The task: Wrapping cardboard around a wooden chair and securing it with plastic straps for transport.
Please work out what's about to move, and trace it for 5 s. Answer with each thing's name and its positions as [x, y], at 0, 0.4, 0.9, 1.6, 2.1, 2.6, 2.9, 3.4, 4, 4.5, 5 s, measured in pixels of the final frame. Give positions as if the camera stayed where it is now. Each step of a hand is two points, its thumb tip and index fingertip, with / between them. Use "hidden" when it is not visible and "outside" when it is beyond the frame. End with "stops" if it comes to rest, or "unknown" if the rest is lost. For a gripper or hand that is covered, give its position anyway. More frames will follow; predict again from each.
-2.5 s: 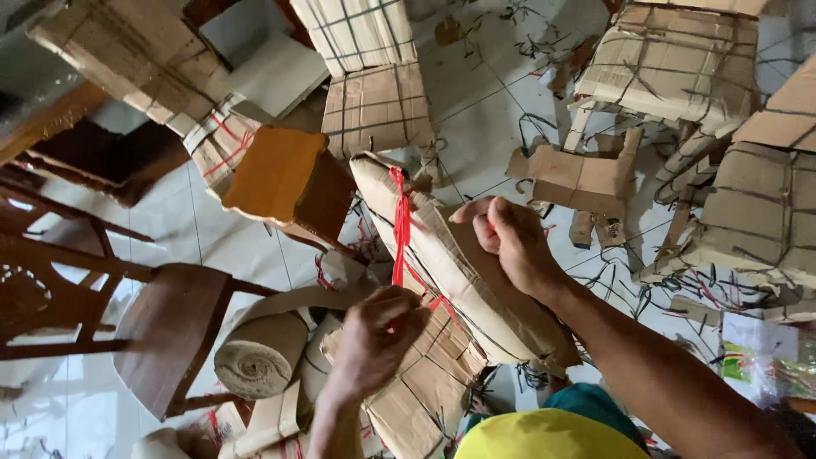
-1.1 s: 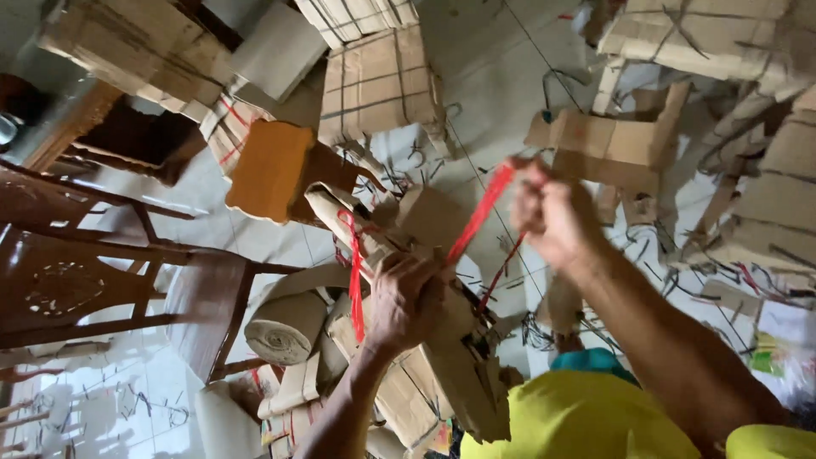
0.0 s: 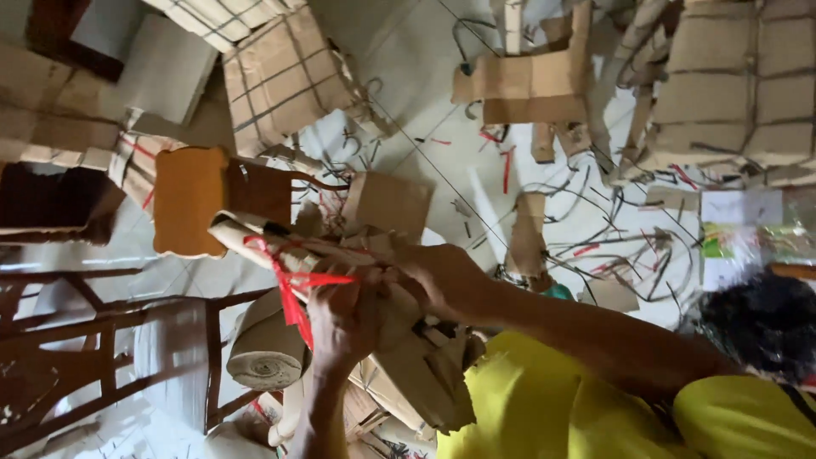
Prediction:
red plastic strap: [326, 279] [348, 299] [347, 263] [361, 266] [371, 268] hidden hidden hidden [377, 280] [384, 286] [389, 290]
left hand: [369, 288]/[376, 301] [383, 290]/[393, 280] [366, 269]/[370, 289] [378, 283]/[366, 286] [384, 294]/[365, 276] [389, 286]/[377, 268] [384, 291]/[376, 269] [382, 293]/[373, 279] [375, 294]/[363, 292] [355, 320]/[368, 307] [334, 296]/[333, 284]
right hand: [393, 274]/[384, 257] [392, 283]/[388, 270] [384, 281]/[386, 249] [414, 283]/[415, 281] [386, 260]/[392, 266] [381, 267]/[387, 270] [379, 269]/[379, 273] [391, 272]/[384, 273] [386, 266]/[392, 266] [408, 265]/[415, 256] [433, 243]/[425, 250]

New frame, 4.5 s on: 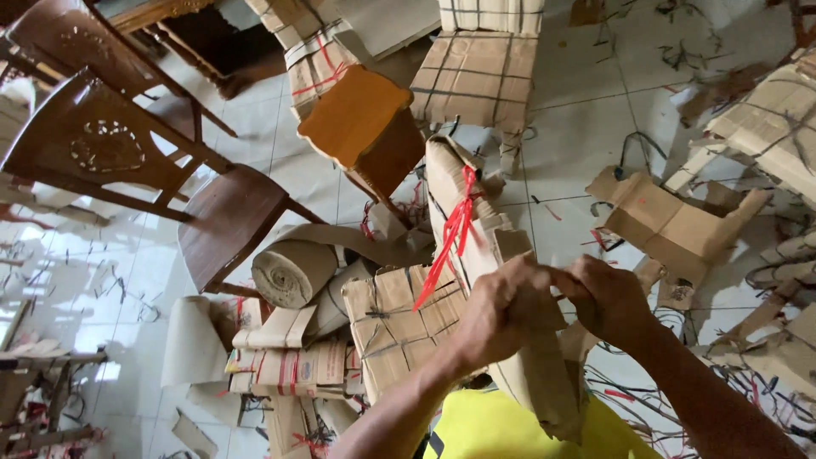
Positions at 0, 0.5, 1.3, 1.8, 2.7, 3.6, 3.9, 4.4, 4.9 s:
red plastic strap: [531, 285] [516, 291] [516, 283] [518, 283] [554, 257] [584, 257] [576, 277] [591, 269] [591, 288]
left hand: [551, 296]/[564, 294] [508, 262]/[504, 252] [392, 280]/[388, 279] [550, 283]/[543, 245] [562, 291]/[547, 309] [593, 247]/[571, 269] [597, 255]/[570, 277] [571, 296]/[566, 297] [556, 281]/[549, 299]
right hand: [564, 284]/[567, 281] [562, 282]/[547, 281] [572, 283]/[564, 301] [565, 288]/[560, 306] [579, 227]/[562, 246] [597, 278]/[589, 307] [584, 264]/[579, 284] [604, 258]/[602, 267] [645, 277]/[631, 265]

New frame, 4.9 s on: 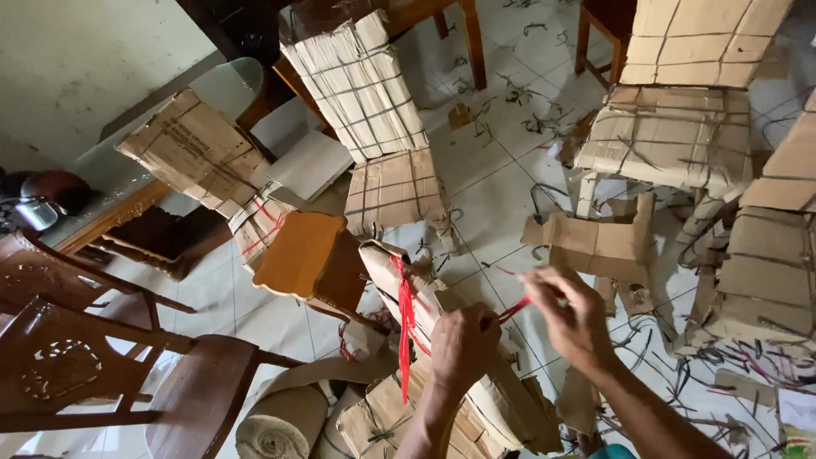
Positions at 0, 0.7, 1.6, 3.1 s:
red plastic strap: [510, 312] [483, 290] [493, 285] [473, 309]
left hand: [489, 319]/[490, 336] [484, 313]/[486, 324] [482, 314]/[469, 293] [481, 342]/[485, 329]
right hand: [532, 287]/[525, 282] [503, 321]/[500, 323] [496, 315]/[497, 308] [490, 334]/[491, 337]

